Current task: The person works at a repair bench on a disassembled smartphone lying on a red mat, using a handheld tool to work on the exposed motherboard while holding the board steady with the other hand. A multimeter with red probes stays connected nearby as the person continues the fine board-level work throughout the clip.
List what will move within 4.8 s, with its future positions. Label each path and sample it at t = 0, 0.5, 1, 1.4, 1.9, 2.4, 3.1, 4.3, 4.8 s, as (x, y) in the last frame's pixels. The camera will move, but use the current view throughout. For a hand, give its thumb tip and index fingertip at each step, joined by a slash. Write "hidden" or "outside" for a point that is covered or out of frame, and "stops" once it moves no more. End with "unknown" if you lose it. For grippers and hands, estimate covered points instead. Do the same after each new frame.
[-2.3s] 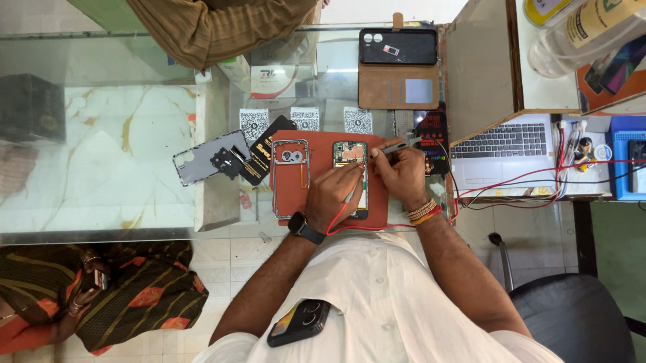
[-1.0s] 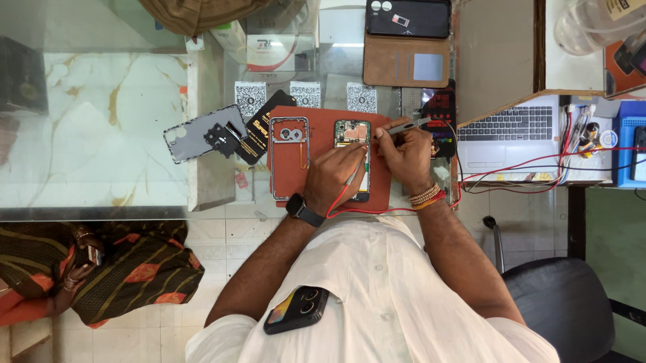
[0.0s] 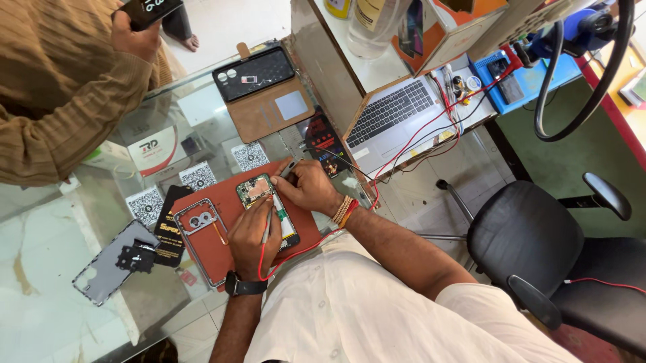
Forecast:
grey test probe with black lead: (288, 169) (291, 166) (295, 160) (295, 161) (295, 160) (294, 159) (296, 160) (293, 152) (293, 153)
grey test probe with red lead: (268, 226) (271, 223) (272, 223) (272, 223) (272, 222) (271, 222) (272, 222) (266, 212) (268, 214)
left hand: (272, 210)/(270, 199) (274, 209)/(270, 198) (272, 207)/(269, 195) (272, 206)/(268, 194) (273, 205)/(269, 194) (272, 205)/(268, 193) (273, 205)/(269, 194) (267, 192)/(261, 179) (268, 194)/(263, 180)
right hand: (273, 180)/(285, 183) (273, 176)/(281, 178) (275, 172)/(280, 174) (275, 172)/(282, 176) (275, 172)/(281, 175) (275, 171)/(281, 176) (275, 172)/(282, 177) (273, 162)/(277, 164) (274, 163)/(279, 168)

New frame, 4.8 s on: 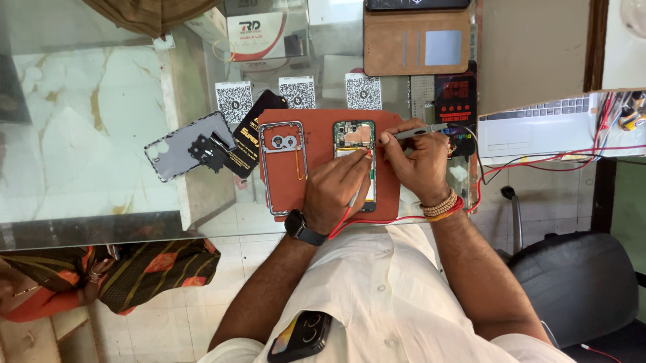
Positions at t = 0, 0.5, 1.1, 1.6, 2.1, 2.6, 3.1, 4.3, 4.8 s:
grey test probe with black lead: (414, 132) (414, 135) (416, 136) (416, 137) (416, 137) (415, 140) (416, 141) (398, 148) (396, 150)
grey test probe with red lead: (356, 194) (356, 198) (356, 199) (357, 199) (358, 200) (356, 200) (356, 202) (347, 206) (346, 206)
left hand: (365, 169)/(369, 154) (365, 176)/(369, 160) (365, 178)/(367, 163) (365, 178)/(368, 164) (366, 178)/(369, 164) (366, 183)/(368, 168) (366, 184)/(368, 170) (360, 190)/(367, 179) (360, 189)/(365, 179)
right hand: (385, 134)/(387, 141) (385, 138)/(388, 144) (385, 139)/(386, 147) (386, 140)/(387, 146) (386, 140)/(388, 148) (385, 143)/(386, 151) (384, 144)/(386, 151) (376, 159)/(382, 163) (374, 158)/(385, 166)

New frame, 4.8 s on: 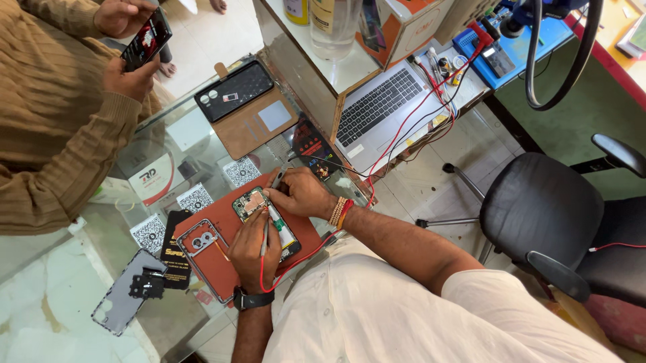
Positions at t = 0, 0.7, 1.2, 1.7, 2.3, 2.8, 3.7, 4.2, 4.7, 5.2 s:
grey test probe with black lead: (279, 178) (279, 178) (280, 180) (279, 177) (279, 178) (279, 180) (280, 178) (280, 178) (286, 168) (284, 167)

